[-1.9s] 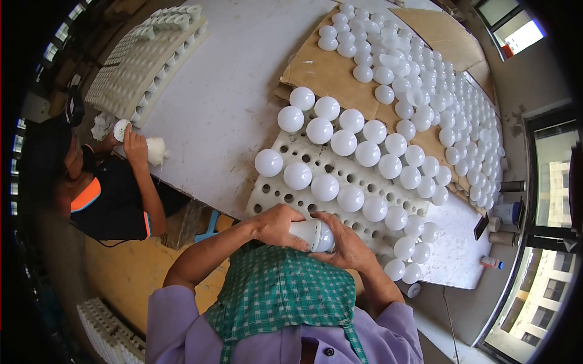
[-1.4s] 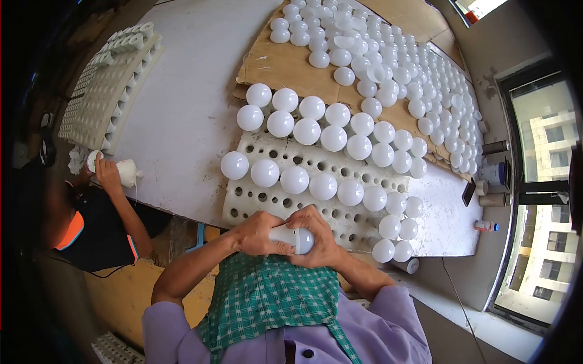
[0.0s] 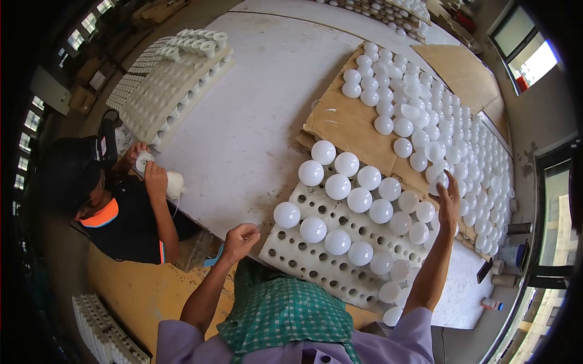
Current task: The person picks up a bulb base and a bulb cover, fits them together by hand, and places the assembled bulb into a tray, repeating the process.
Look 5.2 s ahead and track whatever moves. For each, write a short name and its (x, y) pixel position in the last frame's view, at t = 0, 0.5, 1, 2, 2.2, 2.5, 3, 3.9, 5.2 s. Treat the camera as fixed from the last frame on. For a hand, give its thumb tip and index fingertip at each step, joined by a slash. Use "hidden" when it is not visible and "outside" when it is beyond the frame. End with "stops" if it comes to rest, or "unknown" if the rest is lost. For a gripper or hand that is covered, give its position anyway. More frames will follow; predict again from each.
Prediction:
white bulb base: (145, 163) (145, 163) (145, 163) (304, 276) (315, 287) (317, 291) (313, 294) (317, 305) hidden
white dome bulb cover: (441, 183) (433, 276) (374, 269) (347, 274) (343, 280) (339, 284) (334, 287) (330, 297) (378, 310)
white perforated bulb tray: (351, 235) (351, 235) (351, 235) (351, 235) (351, 235) (351, 235) (351, 235) (351, 235) (353, 246)
left hand: (258, 234)/(256, 228) (272, 250)/(269, 231) (221, 199)/(213, 185) (301, 290)/(312, 264) (310, 300)/(320, 274) (311, 303)/(316, 280) (308, 303)/(314, 279) (315, 309)/(314, 290) (270, 266)/(267, 236)
right hand: (437, 185)/(443, 171) (438, 288)/(444, 261) (368, 288)/(381, 251) (336, 294)/(350, 257) (332, 301)/(343, 265) (327, 304)/(338, 270) (323, 306)/(331, 272) (313, 306)/(321, 284) (398, 321)/(403, 315)

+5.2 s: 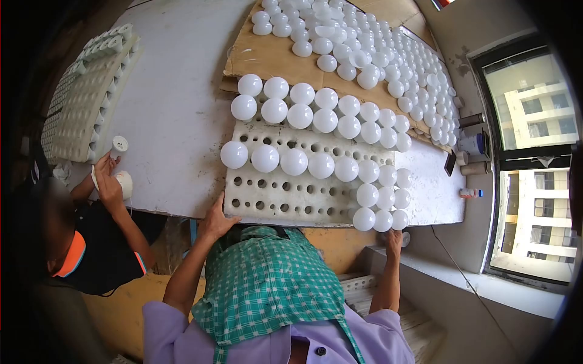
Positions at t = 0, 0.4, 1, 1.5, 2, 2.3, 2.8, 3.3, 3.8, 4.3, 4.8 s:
white bulb base: (118, 146) (118, 146) (118, 146) (118, 146) (118, 146) (118, 146) (118, 146) (118, 146) (118, 146) (118, 146) (163, 127)
white dome bulb cover: hidden hidden hidden hidden hidden hidden hidden hidden hidden (372, 65) (401, 158)
left hand: (239, 217)/(224, 189) (238, 214)/(228, 190) (235, 213)/(226, 190) (233, 209)/(226, 192) (238, 206)/(231, 193) (242, 213)/(230, 204) (243, 220)/(231, 205) (238, 211)/(232, 211) (213, 198)/(210, 193) (166, 131)/(149, 118) (174, 130)/(170, 123)
right hand: (388, 228)/(390, 221) (370, 225)/(378, 217) (377, 230)/(383, 222) unknown

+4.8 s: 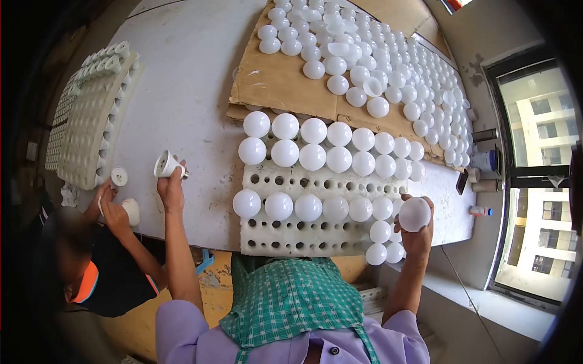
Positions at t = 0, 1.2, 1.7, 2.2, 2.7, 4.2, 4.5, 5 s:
white bulb base: (169, 166) (277, 272) (286, 274) (287, 263) (352, 244) hidden hidden hidden
white dome bulb cover: (414, 214) (297, 271) (304, 278) (304, 264) (367, 245) (358, 235) stops
white bulb base: (118, 177) (118, 177) (118, 177) (118, 177) (118, 177) (235, 251) (272, 283) (258, 296)
white dome bulb cover: (378, 107) (378, 107) (378, 107) (378, 107) (378, 107) (394, 156) (327, 252) (300, 268)
left hand: (181, 171)/(176, 161) (278, 292)/(276, 267) (292, 294)/(287, 270) (295, 281)/(288, 261) (201, 195)/(188, 179) (250, 260)/(251, 237) (287, 282)/(291, 246) (278, 291)/(279, 261)
right hand: (416, 228)/(416, 193) (287, 298)/(284, 258) (288, 287)/(288, 270) (294, 282)/(293, 251) (348, 254)/(360, 235) (389, 163)/(393, 138) (318, 273)/(324, 231) (293, 292)/(290, 250)

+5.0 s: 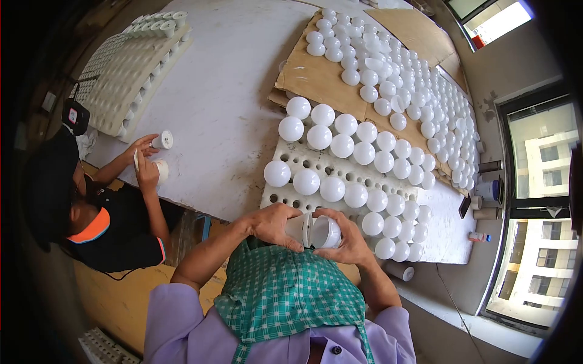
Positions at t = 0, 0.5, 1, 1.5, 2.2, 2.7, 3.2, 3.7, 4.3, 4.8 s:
white bulb base: (299, 229) (292, 233) (316, 234) (298, 211) hidden hidden hidden hidden hidden hidden
white dome bulb cover: (325, 232) (313, 234) (331, 240) (324, 211) (351, 217) stops
white bulb base: (163, 140) (163, 140) (163, 140) (163, 140) (163, 140) (182, 135) (203, 144) (298, 183) (315, 230) (314, 240)
white dome bulb cover: (398, 121) (398, 121) (398, 121) (398, 121) (398, 121) (398, 121) (397, 120) (377, 179) (334, 226) (323, 234)
left hand: (299, 253)/(302, 227) (298, 254)/(300, 230) (319, 252)/(313, 234) (308, 194)/(315, 220) (192, 145)/(192, 140) (178, 153)/(174, 136) (212, 171)/(205, 163) (299, 218)/(299, 197) (310, 249)/(309, 222) (307, 254)/(306, 231)
right hand: (315, 256)/(319, 212) (297, 253)/(301, 211) (312, 244)/(321, 226) (311, 231)/(322, 189) (349, 231)/(357, 206) (390, 174)/(398, 158) (390, 122)/(405, 114) (376, 191)/(379, 158) (326, 250)/(329, 208) (315, 257)/(315, 211)

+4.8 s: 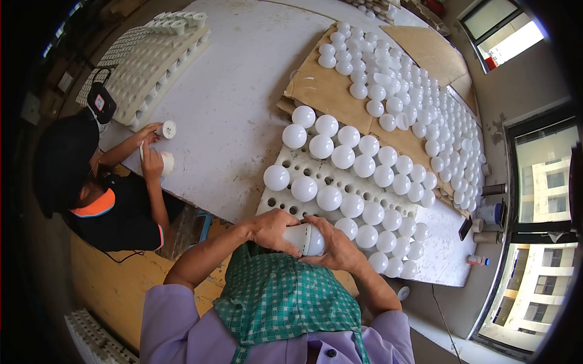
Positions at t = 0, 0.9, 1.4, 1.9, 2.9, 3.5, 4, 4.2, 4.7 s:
white bulb base: (297, 238) (303, 217) hidden hidden hidden hidden hidden hidden hidden
white dome bulb cover: (314, 240) (327, 224) (322, 222) stops
white bulb base: (167, 130) (167, 130) (167, 130) (234, 129) (273, 209) (251, 247) (263, 242) (279, 198) hidden
white dome bulb cover: (388, 122) (388, 122) (388, 122) (388, 122) (318, 220) (295, 237) (299, 245) (332, 204) (295, 210)
left hand: (295, 257)/(298, 235) (301, 235)/(296, 215) (199, 155)/(198, 134) (223, 163)/(216, 148) (287, 236)/(293, 214) (277, 255)/(279, 232) (287, 256)/(289, 235) (285, 210)/(286, 191) (251, 171)/(250, 169)
right hand: (303, 260)/(307, 215) (314, 235)/(330, 210) (316, 236)/(314, 216) (390, 134)/(397, 121) (307, 242)/(315, 200) (284, 259)/(288, 213) (285, 250)/(288, 227) (306, 218)/(321, 194) (313, 203)/(311, 183)

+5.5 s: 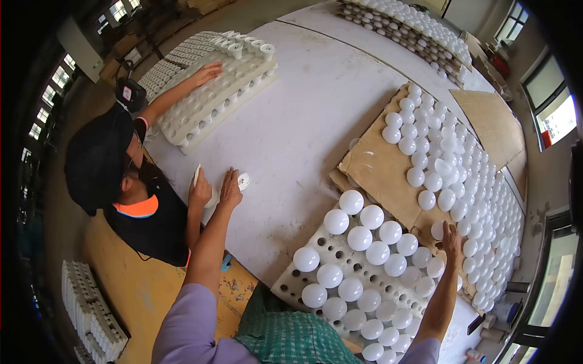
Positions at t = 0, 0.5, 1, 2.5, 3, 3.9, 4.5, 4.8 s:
white bulb base: (241, 181) (254, 196) (290, 279) (287, 319) (291, 308) hidden hidden hidden
white dome bulb cover: (440, 229) (457, 227) (342, 314) (277, 351) (290, 332) (282, 317) stops
white bulb base: hidden (164, 196) (164, 196) (164, 196) (164, 196) (164, 196) (164, 196) (225, 198)
white dome bulb cover: (426, 199) (426, 199) (426, 199) (426, 199) (426, 199) (426, 199) (437, 208) (425, 282)
left hand: (234, 189)/(235, 169) (252, 205)/(247, 188) (287, 294)/(296, 274) (285, 330)/(296, 310) (289, 311)/(295, 299) (284, 273)/(285, 269) (232, 195)/(230, 177) (241, 189)/(244, 176)
right hand: (445, 223)/(443, 228) (440, 229)/(453, 220) (341, 311)/(362, 279) (285, 328)/(291, 313) (299, 311)/(315, 297) (416, 235)/(430, 221) (428, 215)/(442, 202) (424, 291)/(438, 263)

